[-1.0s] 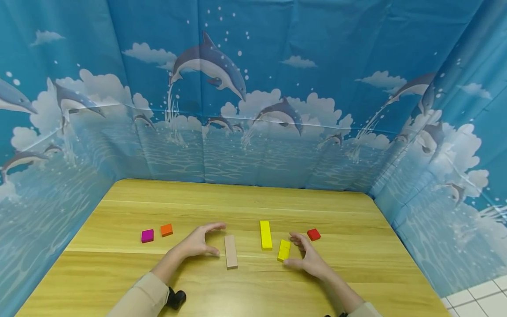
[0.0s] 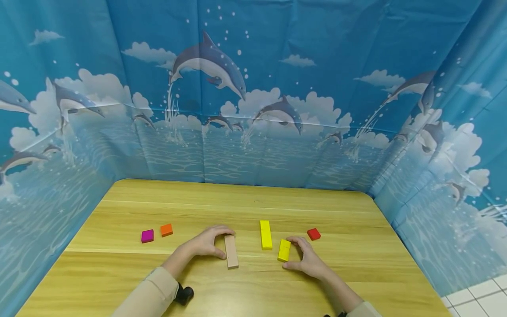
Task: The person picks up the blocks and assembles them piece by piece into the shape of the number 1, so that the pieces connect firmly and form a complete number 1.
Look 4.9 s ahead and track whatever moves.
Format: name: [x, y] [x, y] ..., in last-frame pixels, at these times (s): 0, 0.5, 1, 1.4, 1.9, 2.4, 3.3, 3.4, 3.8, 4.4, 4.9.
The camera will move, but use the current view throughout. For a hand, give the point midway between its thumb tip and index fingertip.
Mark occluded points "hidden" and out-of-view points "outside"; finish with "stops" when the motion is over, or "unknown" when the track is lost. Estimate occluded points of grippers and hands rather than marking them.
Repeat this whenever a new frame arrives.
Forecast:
natural wood rectangular block: [231, 251] [233, 253] [236, 254] [236, 254] [236, 255] [239, 262] [243, 278] [243, 279] [243, 282] stops
left hand: [239, 246] [239, 248] [238, 249] [238, 250] [237, 252] [239, 259] [241, 277] [241, 279] [241, 283] stops

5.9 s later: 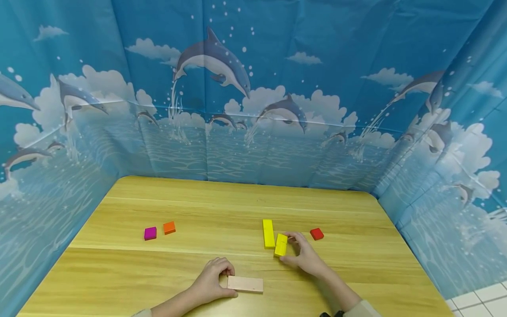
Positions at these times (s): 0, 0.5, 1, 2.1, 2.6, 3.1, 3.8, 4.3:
short yellow block: [281, 246] [267, 248] [252, 254] [248, 260] [248, 261] [249, 261] [248, 264] hidden
right hand: [289, 246] [274, 248] [260, 255] [256, 261] stops

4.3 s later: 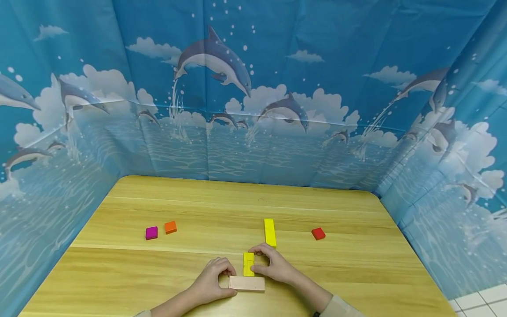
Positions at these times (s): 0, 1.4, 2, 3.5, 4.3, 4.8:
long yellow block: [270, 232] [270, 232] [270, 232] [270, 233] [267, 231] [257, 229]

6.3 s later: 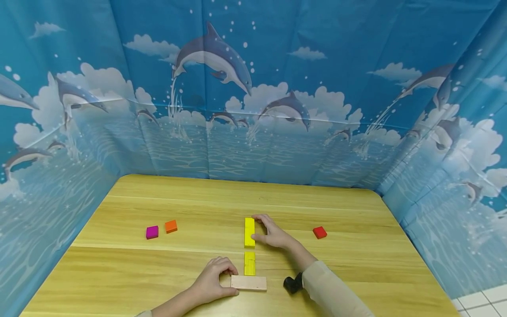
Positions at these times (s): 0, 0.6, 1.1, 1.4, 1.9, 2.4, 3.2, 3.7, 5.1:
right hand: [259, 226] [258, 230] [259, 231] [259, 231] [264, 221] [282, 213] [316, 214] [330, 217] [328, 231]

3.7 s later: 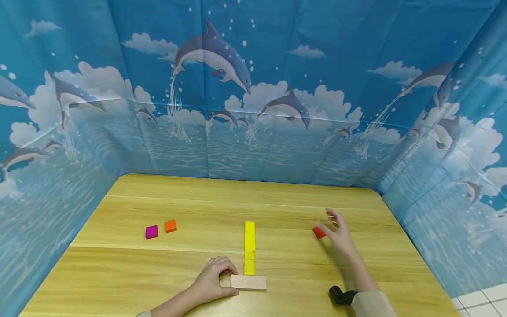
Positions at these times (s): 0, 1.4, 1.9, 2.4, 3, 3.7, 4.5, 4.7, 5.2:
small red square block: [319, 232] [319, 232] [318, 232] [317, 232] [317, 229] [305, 219] [280, 213] [275, 212] [263, 213]
right hand: [330, 216] [328, 230] [326, 231] [327, 232] [326, 230] [314, 220] [289, 213] [285, 213] [272, 212]

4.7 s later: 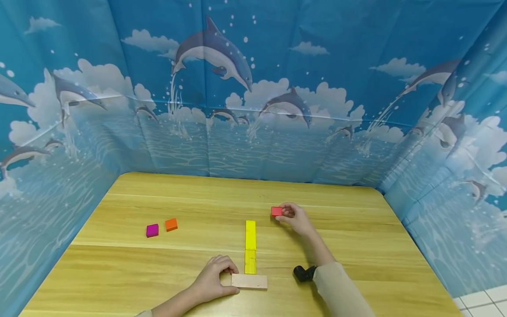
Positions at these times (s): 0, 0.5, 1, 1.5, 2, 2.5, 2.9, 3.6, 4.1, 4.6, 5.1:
small red square block: [276, 211] [264, 212] [258, 212] [255, 214] stops
left hand: [247, 283] [247, 283] [247, 282] [247, 283] [247, 283] [247, 283] [247, 283] [247, 283] [248, 283] [247, 283] [245, 272]
right hand: [286, 212] [273, 211] [267, 212] [264, 214] stops

